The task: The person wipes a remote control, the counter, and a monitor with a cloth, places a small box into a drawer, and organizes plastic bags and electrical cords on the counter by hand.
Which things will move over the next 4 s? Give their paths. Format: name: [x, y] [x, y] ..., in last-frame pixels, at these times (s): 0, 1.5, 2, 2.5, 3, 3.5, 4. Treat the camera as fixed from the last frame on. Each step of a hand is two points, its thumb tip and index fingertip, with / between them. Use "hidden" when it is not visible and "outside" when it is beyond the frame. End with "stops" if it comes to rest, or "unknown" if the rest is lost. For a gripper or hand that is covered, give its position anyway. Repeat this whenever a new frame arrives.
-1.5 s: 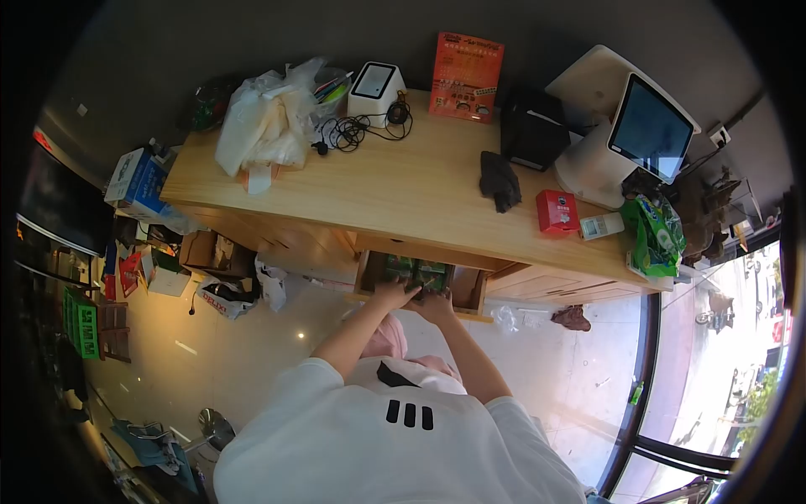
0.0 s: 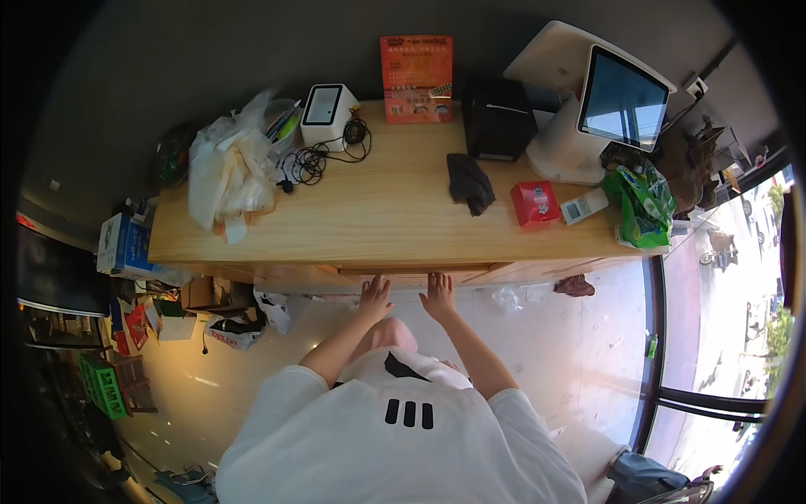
white remote control: [584, 205] [589, 195] [466, 217] [411, 211] [414, 203] [416, 204] [421, 200]
dark gray cloth: [470, 183] [470, 183] [470, 183] [462, 177] [447, 184] [422, 190] [453, 187]
left hand: [392, 303]/[387, 283] [541, 241]/[539, 224] [464, 234]/[455, 199] [400, 228]/[390, 200] [412, 222]/[399, 197] stops
right hand: [420, 294]/[431, 271] [596, 212]/[599, 193] [482, 229]/[477, 201] [459, 185]/[460, 162] [450, 204]/[440, 179] [432, 213]/[419, 186] [456, 209]/[447, 182]

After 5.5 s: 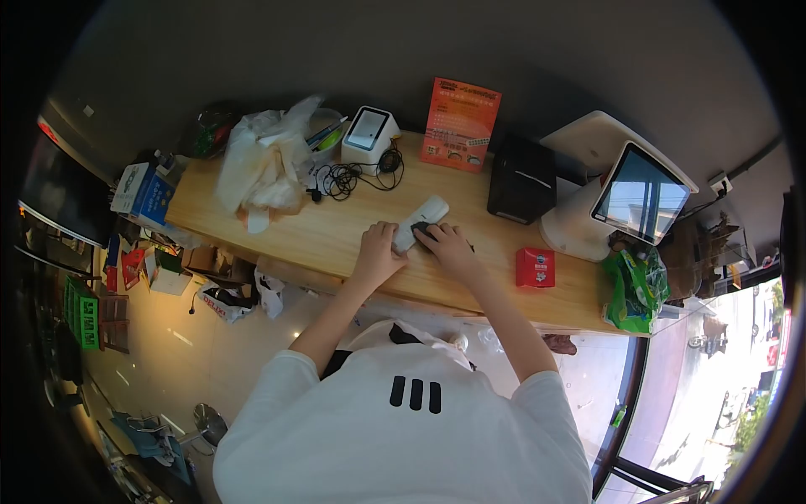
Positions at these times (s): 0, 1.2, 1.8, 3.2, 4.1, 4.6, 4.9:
white remote control: [419, 223] [421, 223] [421, 225] [415, 219] [419, 221] [409, 245] [405, 245]
dark gray cloth: [424, 233] [405, 242] [452, 206] [438, 202] [424, 224] [441, 238] [427, 255]
left hand: [404, 253]/[394, 227] [404, 255]/[393, 208] [404, 253]/[402, 226] [406, 246]/[403, 235] [406, 249]/[407, 229] [380, 207]/[383, 190] [411, 274]/[388, 261]
right hand: [433, 252]/[416, 227] [402, 255]/[395, 235] [455, 217]/[446, 195] [445, 220]/[434, 194] [435, 235]/[421, 214] [448, 249]/[434, 236] [435, 268]/[422, 254]

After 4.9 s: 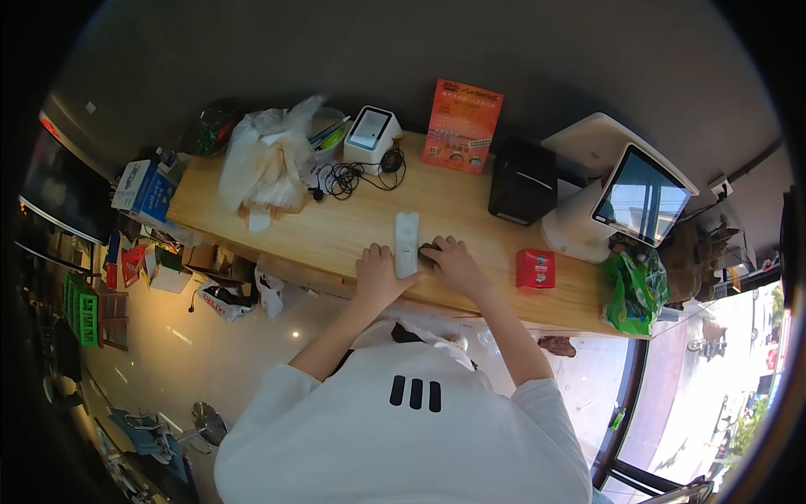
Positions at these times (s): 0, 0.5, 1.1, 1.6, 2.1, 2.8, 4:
dark gray cloth: [428, 255] [434, 216] [412, 242] [447, 228] [455, 242] [422, 235] [437, 254]
left hand: [412, 274]/[389, 261] [398, 268]/[385, 254] [392, 266]/[395, 240] [391, 265]/[396, 241] [392, 260]/[393, 227] [395, 248]/[392, 234] [400, 251]/[389, 227]
right hand: [436, 268]/[423, 254] [439, 232]/[430, 208] [419, 261]/[411, 231] [446, 244]/[443, 219] [459, 244]/[454, 221] [420, 254]/[415, 228] [440, 267]/[428, 254]

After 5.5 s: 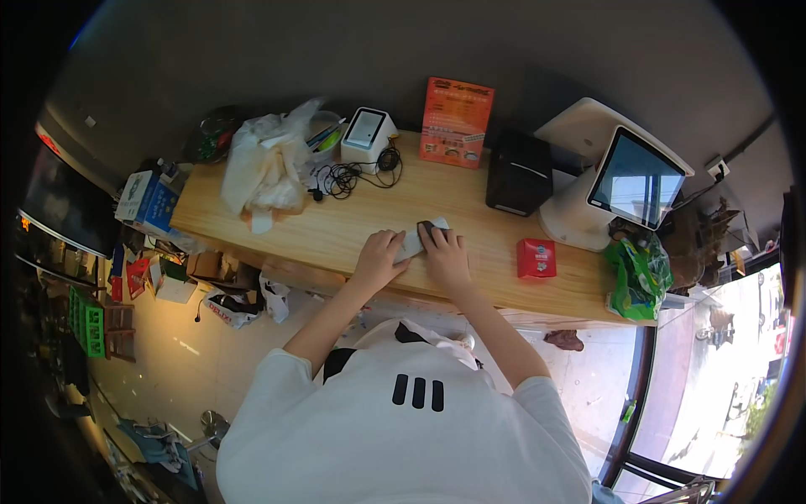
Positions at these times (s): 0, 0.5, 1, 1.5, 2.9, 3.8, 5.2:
white remote control: [418, 239] [413, 237] [413, 233] [423, 230] [425, 203] [422, 208] [436, 220]
dark gray cloth: [427, 232] [424, 241] [450, 228] [431, 241] [422, 228] [435, 245] [453, 222]
left hand: [406, 261]/[404, 233] [403, 260]/[396, 236] [406, 252]/[395, 235] [409, 235]/[413, 241] [401, 207]/[420, 209] [401, 211]/[417, 213] [420, 221]/[433, 225]
right hand: [429, 251]/[425, 224] [432, 264]/[425, 237] [448, 244]/[447, 214] [436, 247]/[428, 217] [427, 250]/[414, 222] [438, 266]/[425, 240] [462, 239]/[443, 213]

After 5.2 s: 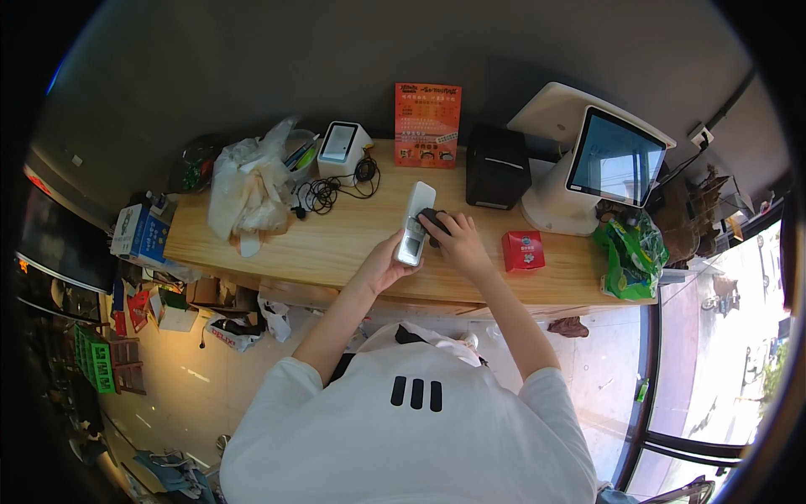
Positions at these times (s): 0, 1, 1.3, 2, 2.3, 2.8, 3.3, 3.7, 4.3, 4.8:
white remote control: [416, 224] [402, 237] [402, 235] [561, 265] [567, 257] [563, 262] [480, 232] [478, 180] [509, 147] [503, 140]
dark gray cloth: [432, 224] [448, 201] [445, 213] [461, 218] stops
left hand: [400, 228]/[414, 230] [381, 236]/[402, 245] [382, 235]/[403, 245] [553, 284]/[560, 246] [558, 276]/[553, 251] [550, 262]/[541, 248] [502, 265]/[479, 232] [472, 205]/[470, 166] [490, 157]/[507, 126] [485, 141]/[484, 117]
right hand: [443, 240]/[421, 217] [449, 218]/[441, 190] [439, 234]/[441, 201] [570, 262]/[566, 256] [576, 257]/[570, 251] [571, 253]/[576, 235] [483, 226]/[487, 210] [487, 201]/[507, 167] [521, 163]/[541, 138] [521, 154]/[534, 136]

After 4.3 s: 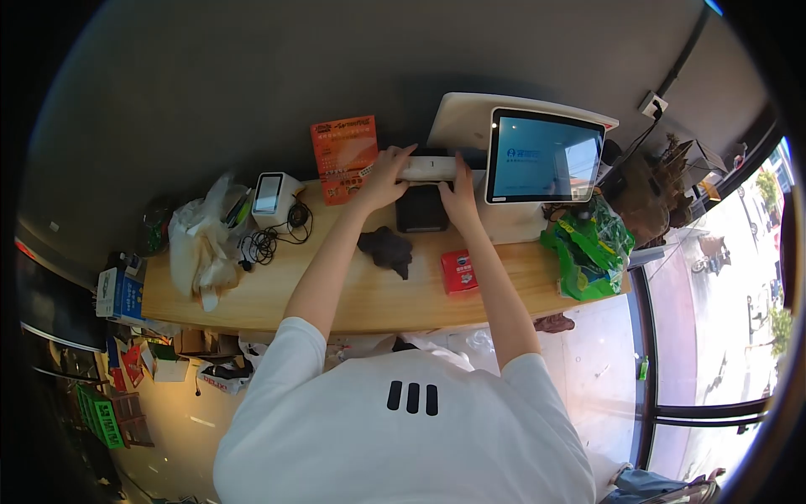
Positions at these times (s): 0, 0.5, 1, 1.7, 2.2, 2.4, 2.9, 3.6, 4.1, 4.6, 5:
dark gray cloth: [387, 249] [387, 249] [395, 252] [327, 249] stops
small red box: [460, 271] [460, 271] [456, 267] [390, 273] [377, 340] [390, 372] [393, 364] [410, 365] [411, 357] [405, 343] [407, 355]
left hand: [407, 183]/[419, 148] [401, 167]/[397, 142] [395, 260]/[384, 238] [353, 272]/[334, 254] [358, 339]/[353, 330] [376, 372]/[373, 359] [357, 356]/[369, 354] [365, 340]/[367, 337] [373, 379]/[373, 380] stops
right hand: [441, 183]/[459, 151] [442, 173]/[454, 150] [440, 284]/[468, 242] [386, 292]/[405, 249] [382, 367]/[392, 314] [397, 392]/[395, 347] [395, 380]/[401, 348] [408, 381]/[420, 350] [409, 372]/[420, 341] [406, 349]/[412, 328] [411, 358]/[411, 345]

